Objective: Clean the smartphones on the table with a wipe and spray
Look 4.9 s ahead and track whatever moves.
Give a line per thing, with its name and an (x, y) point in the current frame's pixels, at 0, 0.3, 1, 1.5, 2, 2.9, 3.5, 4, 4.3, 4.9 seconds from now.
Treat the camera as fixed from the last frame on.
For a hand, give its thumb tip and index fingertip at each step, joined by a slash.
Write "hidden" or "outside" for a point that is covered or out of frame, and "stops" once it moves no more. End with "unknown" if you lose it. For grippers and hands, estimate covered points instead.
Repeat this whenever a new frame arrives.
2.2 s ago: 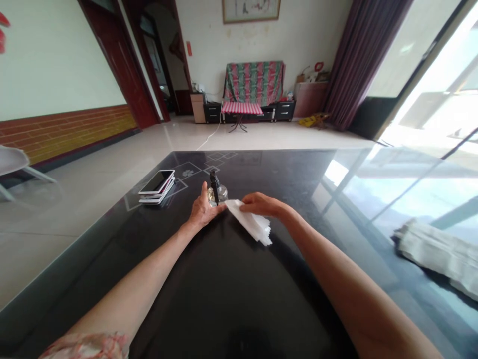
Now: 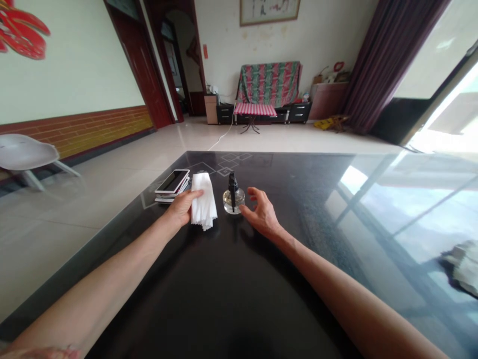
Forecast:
clear spray bottle with black trigger: (234, 197) (232, 195) (248, 204) (247, 207) (248, 206) (249, 207) (244, 215) (248, 223) (248, 225) (253, 225)
white wipe: (204, 200) (215, 198) (231, 197) (230, 197) (228, 195) (227, 192) (225, 185) (224, 185) (225, 184) (219, 183)
left hand: (206, 194)/(206, 192) (217, 192)/(215, 192) (232, 189)/(230, 189) (233, 190)/(231, 189) (231, 188)/(229, 187) (228, 186)/(227, 186) (223, 180)/(224, 179) (223, 180)/(223, 180) (223, 179)/(223, 179) (215, 178)/(215, 178)
right hand: (242, 205)/(247, 189) (223, 205)/(240, 176) (243, 217)/(240, 199) (248, 223)/(243, 198) (247, 222)/(246, 196) (246, 212)/(246, 188) (235, 202)/(230, 191) (237, 208)/(230, 201) (238, 208)/(232, 202) (242, 208)/(236, 204)

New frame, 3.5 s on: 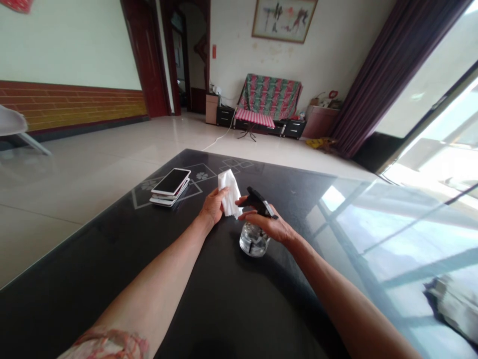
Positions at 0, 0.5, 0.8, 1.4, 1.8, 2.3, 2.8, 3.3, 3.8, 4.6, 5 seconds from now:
clear spray bottle with black trigger: (255, 232) (259, 242) (260, 244) (263, 244) (263, 242) (263, 247) (272, 230) (266, 239) (271, 232) (328, 205) (325, 203)
white wipe: (230, 193) (230, 193) (230, 192) (223, 190) (238, 207) (233, 198) (240, 206) (236, 202) stops
left hand: (230, 188)/(229, 187) (230, 188)/(228, 187) (229, 187)/(228, 187) (219, 184)/(219, 183) (240, 197)/(239, 197) (233, 189)/(232, 190) (239, 199)/(239, 198) (237, 196)/(237, 193) stops
right hand: (246, 216)/(239, 202) (247, 223)/(238, 213) (247, 223)/(240, 215) (250, 223)/(243, 217) (250, 222)/(242, 214) (249, 226)/(239, 218) (262, 208)/(257, 200) (255, 219)/(247, 210) (260, 212)/(255, 205) (324, 199)/(336, 187) (314, 208)/(333, 195)

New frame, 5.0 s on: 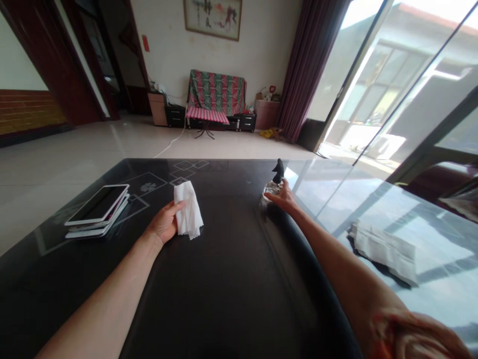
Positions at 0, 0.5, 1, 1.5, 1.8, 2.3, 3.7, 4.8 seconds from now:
white wipe: (188, 209) (186, 214) (170, 235) (193, 233) (194, 237) (194, 237) (203, 239) (208, 221)
white smartphone with black screen: (98, 203) (98, 203) (98, 203) (98, 203) (102, 199) (113, 200) (192, 216) (205, 221)
left hand: (187, 203)/(188, 199) (190, 206)/(191, 204) (176, 223)/(180, 216) (176, 227)/(175, 212) (115, 210)/(99, 197) (113, 212)/(91, 205) (195, 233)/(180, 214) (212, 241)/(195, 212)
right hand: (266, 193)/(279, 177) (249, 216)/(254, 200) (183, 216)/(184, 213) (204, 217)/(205, 215) (209, 211)/(214, 197) (143, 193)/(139, 187) (208, 228)/(200, 229) (213, 229)/(209, 225)

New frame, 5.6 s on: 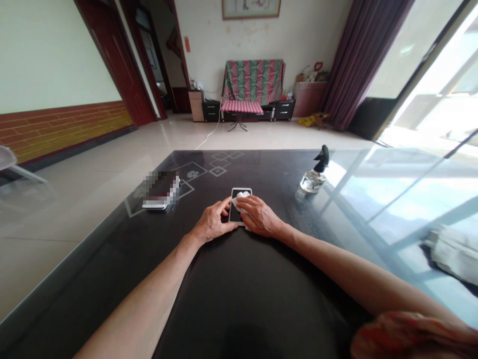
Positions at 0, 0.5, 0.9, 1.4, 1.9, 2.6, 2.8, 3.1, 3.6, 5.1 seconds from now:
white wipe: (240, 200) (237, 203) (239, 203) (239, 201) (238, 192) (246, 192) (239, 198) (245, 189) (239, 198) (237, 198)
white smartphone with black screen: (240, 206) (242, 207) (242, 207) (242, 206) (242, 208) (247, 205) (249, 202) stops
left hand: (235, 224)/(235, 198) (236, 224)/(234, 197) (236, 224)/(235, 197) (235, 223)/(235, 196) (236, 224)/(234, 195) (234, 222)/(235, 197) (237, 221)/(240, 209) (237, 221)/(240, 211) stops
right hand: (243, 214)/(234, 208) (242, 218)/(233, 214) (243, 217)/(234, 211) (243, 216)/(235, 210) (236, 206)/(229, 201) (245, 200)/(239, 194) (242, 206)/(235, 201) (247, 197)/(240, 192) (247, 205)/(238, 202) (242, 205)/(236, 206)

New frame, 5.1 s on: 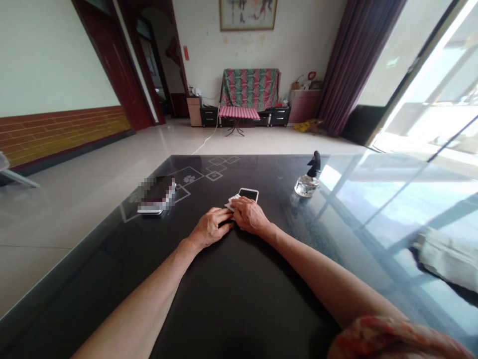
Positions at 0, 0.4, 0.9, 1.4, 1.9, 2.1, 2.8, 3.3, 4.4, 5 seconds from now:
white wipe: (232, 202) (245, 191) (240, 194) (248, 194) (245, 197) (244, 198) (238, 201) (227, 208) (243, 199) (240, 198)
white smartphone with black screen: (245, 204) (244, 207) (243, 208) (242, 211) (236, 208) (234, 207) (234, 206) (238, 204) (233, 206) (231, 209)
left hand: (232, 224)/(237, 217) (232, 224)/(236, 216) (232, 224)/(236, 217) (227, 219)/(232, 217) (233, 224)/(227, 203) (227, 220)/(222, 198) (230, 221)/(220, 196) stops
right hand: (237, 209)/(231, 210) (248, 200)/(240, 197) (245, 201)/(238, 199) (253, 196)/(248, 194) (251, 203)/(244, 197) (246, 204)/(241, 201) (242, 205)/(235, 204) (233, 211)/(227, 211) (246, 204)/(240, 202) (242, 201)/(236, 200)

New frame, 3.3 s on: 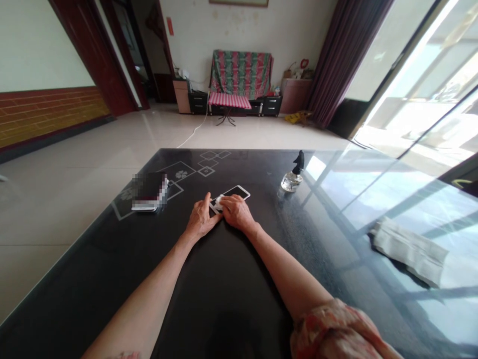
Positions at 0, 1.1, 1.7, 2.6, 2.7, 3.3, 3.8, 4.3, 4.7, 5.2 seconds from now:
white wipe: (220, 203) (234, 194) (231, 194) (226, 200) (216, 206) (223, 201) (234, 195) (214, 203) (231, 195) (229, 195)
white smartphone with black screen: (230, 199) (225, 202) (223, 205) (223, 206) (227, 204) (223, 200) (222, 200) (226, 199) (221, 200) (221, 201)
right hand: (225, 206)/(220, 207) (237, 199)/(232, 197) (233, 197)/(228, 196) (229, 204)/(223, 203) (222, 209)/(216, 208) (227, 205)/(220, 203) (235, 198)/(232, 197) (217, 208)/(211, 203) (232, 199)/(226, 194) (230, 200)/(224, 194)

